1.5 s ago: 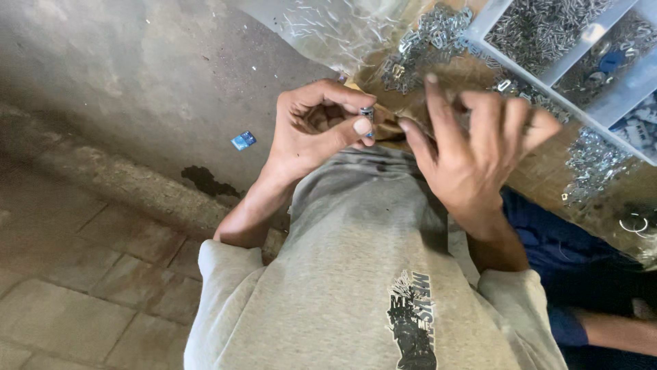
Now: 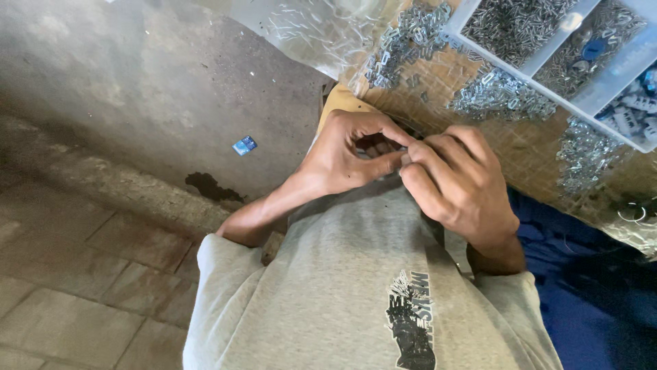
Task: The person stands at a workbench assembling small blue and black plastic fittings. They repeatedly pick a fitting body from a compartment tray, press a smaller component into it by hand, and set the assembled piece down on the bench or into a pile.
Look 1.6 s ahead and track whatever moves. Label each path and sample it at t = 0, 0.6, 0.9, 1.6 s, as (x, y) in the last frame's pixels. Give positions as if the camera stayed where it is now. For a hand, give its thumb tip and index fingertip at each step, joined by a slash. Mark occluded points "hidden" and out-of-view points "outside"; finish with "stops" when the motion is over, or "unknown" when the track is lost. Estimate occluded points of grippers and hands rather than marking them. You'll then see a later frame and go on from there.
small blue and black plastic fitting: hidden (393, 162) (389, 137) (451, 169)
thin metal pin: hidden hidden (410, 130) (463, 175)
left hand: (403, 160)/(410, 143) (383, 162)/(392, 154) (384, 139)/(390, 119) (444, 172)/(457, 153)
right hand: (410, 163)/(417, 169) (401, 161)/(433, 112) (415, 135)/(425, 129) (460, 169)/(474, 185)

